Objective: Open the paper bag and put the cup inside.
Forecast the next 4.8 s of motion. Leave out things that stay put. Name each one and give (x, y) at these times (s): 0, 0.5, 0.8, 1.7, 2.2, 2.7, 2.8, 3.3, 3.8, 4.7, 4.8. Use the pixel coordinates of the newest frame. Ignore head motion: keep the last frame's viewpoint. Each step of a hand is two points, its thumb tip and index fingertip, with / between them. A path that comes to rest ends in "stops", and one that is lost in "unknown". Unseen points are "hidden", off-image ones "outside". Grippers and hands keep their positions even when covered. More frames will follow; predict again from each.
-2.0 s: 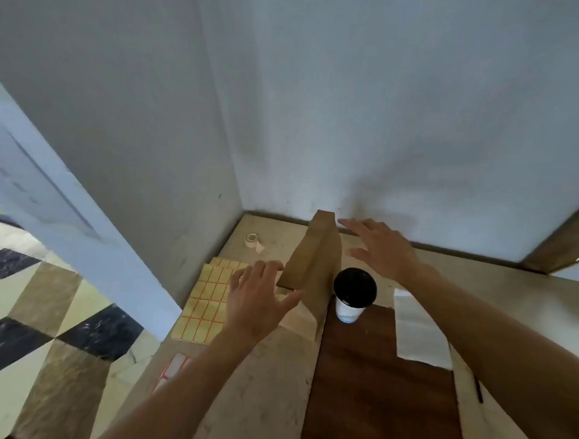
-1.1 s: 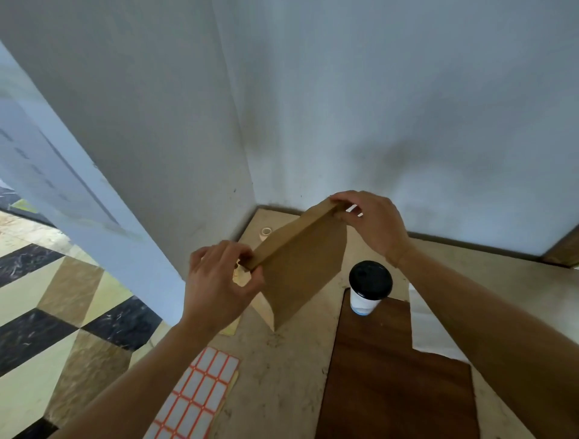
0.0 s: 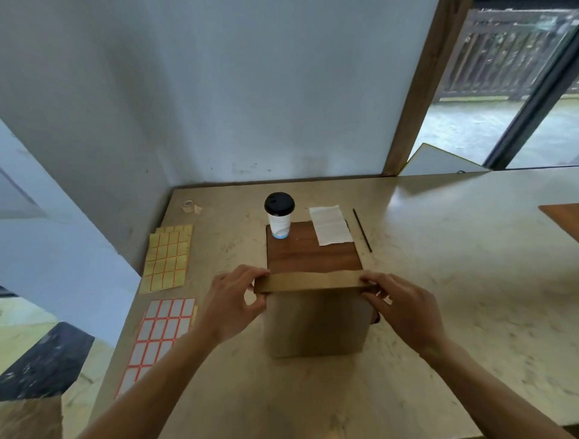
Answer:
brown paper bag: (317, 312) (323, 317) (319, 315) (323, 310) (325, 314) (325, 307) (324, 308) (324, 300) (322, 284) stops
left hand: (267, 297)/(270, 274) (280, 304)/(278, 277) (284, 302)/(282, 277) (310, 298)/(288, 307) (320, 310)/(312, 298) (288, 339)/(290, 294) (281, 340)/(283, 293) (301, 324)/(303, 276) (299, 319)/(303, 256) (293, 307)/(301, 251) (289, 302)/(300, 250)
right hand: (365, 295)/(364, 277) (358, 292)/(360, 257) (344, 291)/(341, 268) (335, 291)/(344, 294) (330, 305)/(324, 299) (337, 335)/(324, 277) (337, 336)/(323, 271) (335, 329)/(320, 264) (320, 272)/(307, 247) (282, 226)/(266, 192) (283, 229)/(264, 197)

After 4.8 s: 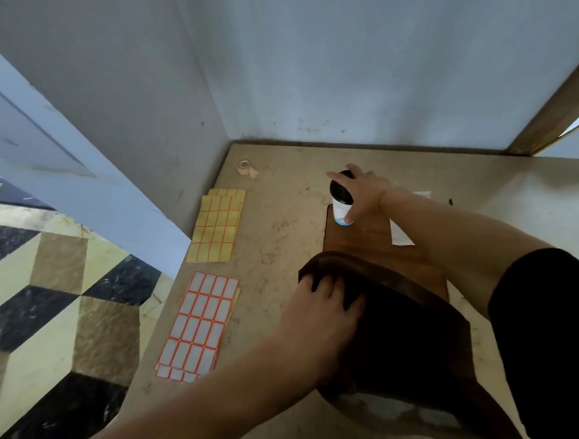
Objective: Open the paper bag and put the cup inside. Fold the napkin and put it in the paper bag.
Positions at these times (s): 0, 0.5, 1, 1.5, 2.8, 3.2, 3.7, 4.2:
brown paper bag: (398, 344) (388, 347) (383, 306) (376, 306) (382, 305) (378, 304) (382, 316) (357, 340)
white cup with black lid: (343, 198) (355, 202) (444, 261) (388, 359) hidden hidden hidden hidden
left hand: (342, 344)/(369, 278) (346, 369)/(364, 281) (358, 377)/(370, 286) (355, 371)/(361, 292) (349, 382)/(371, 279) (351, 376)/(374, 276) (365, 340)/(398, 288) (389, 209)/(388, 207)
right hand: (348, 221)/(331, 174) (359, 214)/(348, 177) (448, 299)/(430, 181) (391, 405)/(363, 314) (345, 341)/(349, 321) (343, 355)/(333, 308) (411, 328)/(399, 288) (477, 225)/(472, 220)

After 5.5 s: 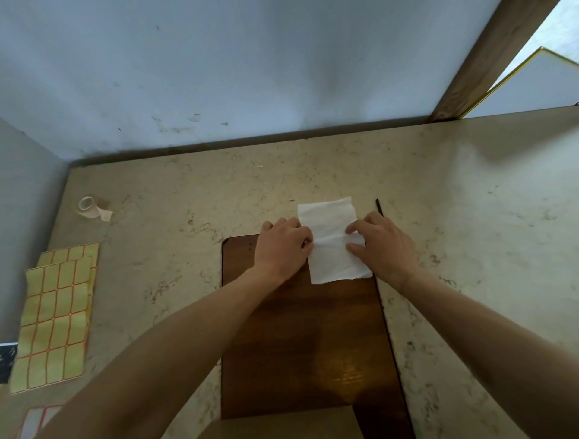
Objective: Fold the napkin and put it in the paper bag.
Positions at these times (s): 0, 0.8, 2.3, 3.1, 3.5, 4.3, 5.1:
brown paper bag: (289, 425) (289, 425) (305, 400) (320, 391) (331, 377) (323, 380) (308, 383)
white paper napkin: (332, 241) (319, 287) outside outside hidden hidden hidden
left hand: (311, 237)/(309, 236) (271, 252)/(269, 250) outside outside outside outside outside
right hand: (346, 242)/(347, 227) (338, 264)/(345, 262) outside outside outside/(300, 421) outside outside

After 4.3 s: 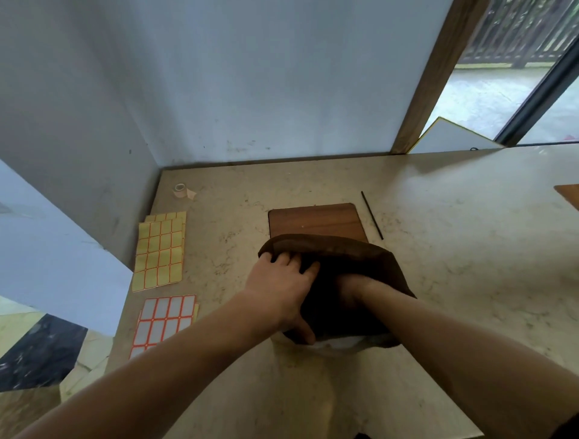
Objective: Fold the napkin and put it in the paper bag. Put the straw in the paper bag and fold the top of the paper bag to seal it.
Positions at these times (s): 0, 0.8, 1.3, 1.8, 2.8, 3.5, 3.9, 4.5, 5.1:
black straw: (372, 215) (372, 215) (372, 215) (372, 209) (353, 175) (378, 226) (324, 263) hidden hidden
left hand: (317, 331)/(322, 252) (306, 318)/(323, 244) (313, 322)/(328, 240) (322, 325)/(333, 237) (318, 328)/(331, 244) (317, 323)/(331, 246) (316, 325)/(325, 249) (315, 332)/(323, 246) (316, 327)/(324, 243)
right hand: (334, 301)/(330, 285) (344, 306)/(338, 253) (379, 218)/(374, 212) (373, 222)/(381, 222) (369, 200)/(368, 199) (368, 212)/(357, 198) (323, 265)/(317, 265) (339, 280)/(338, 287) (333, 289)/(331, 290)

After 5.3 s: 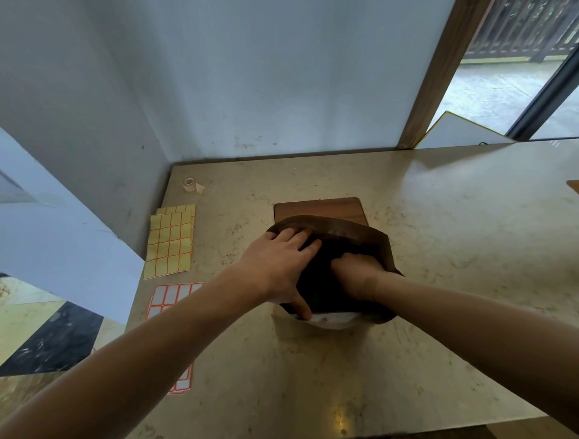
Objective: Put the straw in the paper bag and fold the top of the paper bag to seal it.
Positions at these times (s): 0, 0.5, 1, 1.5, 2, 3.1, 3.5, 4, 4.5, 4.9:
brown paper bag: (331, 279) (333, 280) (323, 281) (321, 286) (322, 293) (324, 301) (326, 304) (322, 303) (321, 303) (323, 290)
left hand: (313, 309)/(324, 230) (315, 295)/(327, 225) (314, 278)/(320, 225) (322, 293)/(316, 233) (311, 274)/(310, 251) (330, 287)/(321, 280) (321, 287)/(317, 285) (279, 286)/(276, 287) (277, 285)/(276, 286) (279, 265)/(280, 261)
right hand: (335, 276)/(333, 276) (347, 246)/(343, 213) (362, 305)/(345, 218) (358, 273)/(344, 233) (355, 261)/(350, 259) (343, 281)/(333, 275) (346, 281)/(337, 279) (382, 283)/(373, 275) (379, 280)/(377, 274) (383, 260)/(383, 254)

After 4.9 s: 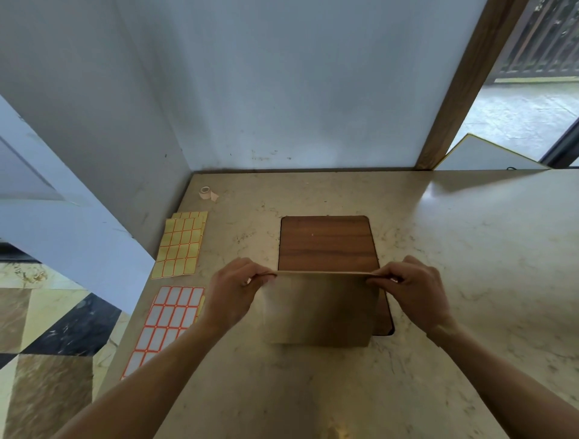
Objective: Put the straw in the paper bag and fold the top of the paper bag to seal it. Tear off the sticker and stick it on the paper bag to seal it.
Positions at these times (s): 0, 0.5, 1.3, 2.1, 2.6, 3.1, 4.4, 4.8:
brown paper bag: (320, 308) (326, 297) (352, 292) stops
stack of full red-bordered white sticker sheets: (165, 330) (165, 330) (165, 330) (163, 338) (161, 336) (127, 334) (173, 320) (154, 316)
half-used yellow sheet with white stickers: (201, 306) (201, 306) (201, 306) (201, 306) (201, 306) (167, 324) (220, 319) (219, 318)
left hand: (268, 278)/(269, 274) (279, 273)/(285, 268) (173, 298)/(173, 292) (146, 354)/(136, 330) (151, 344)/(137, 325) (121, 339)/(116, 330) (168, 337)/(154, 305) (193, 327)/(199, 305)
right hand: (372, 284)/(372, 278) (382, 276)/(379, 269) (246, 285)/(252, 278) (174, 352)/(181, 328) (179, 340)/(186, 327) (150, 357)/(166, 327) (225, 302)/(227, 293) (218, 295)/(219, 285)

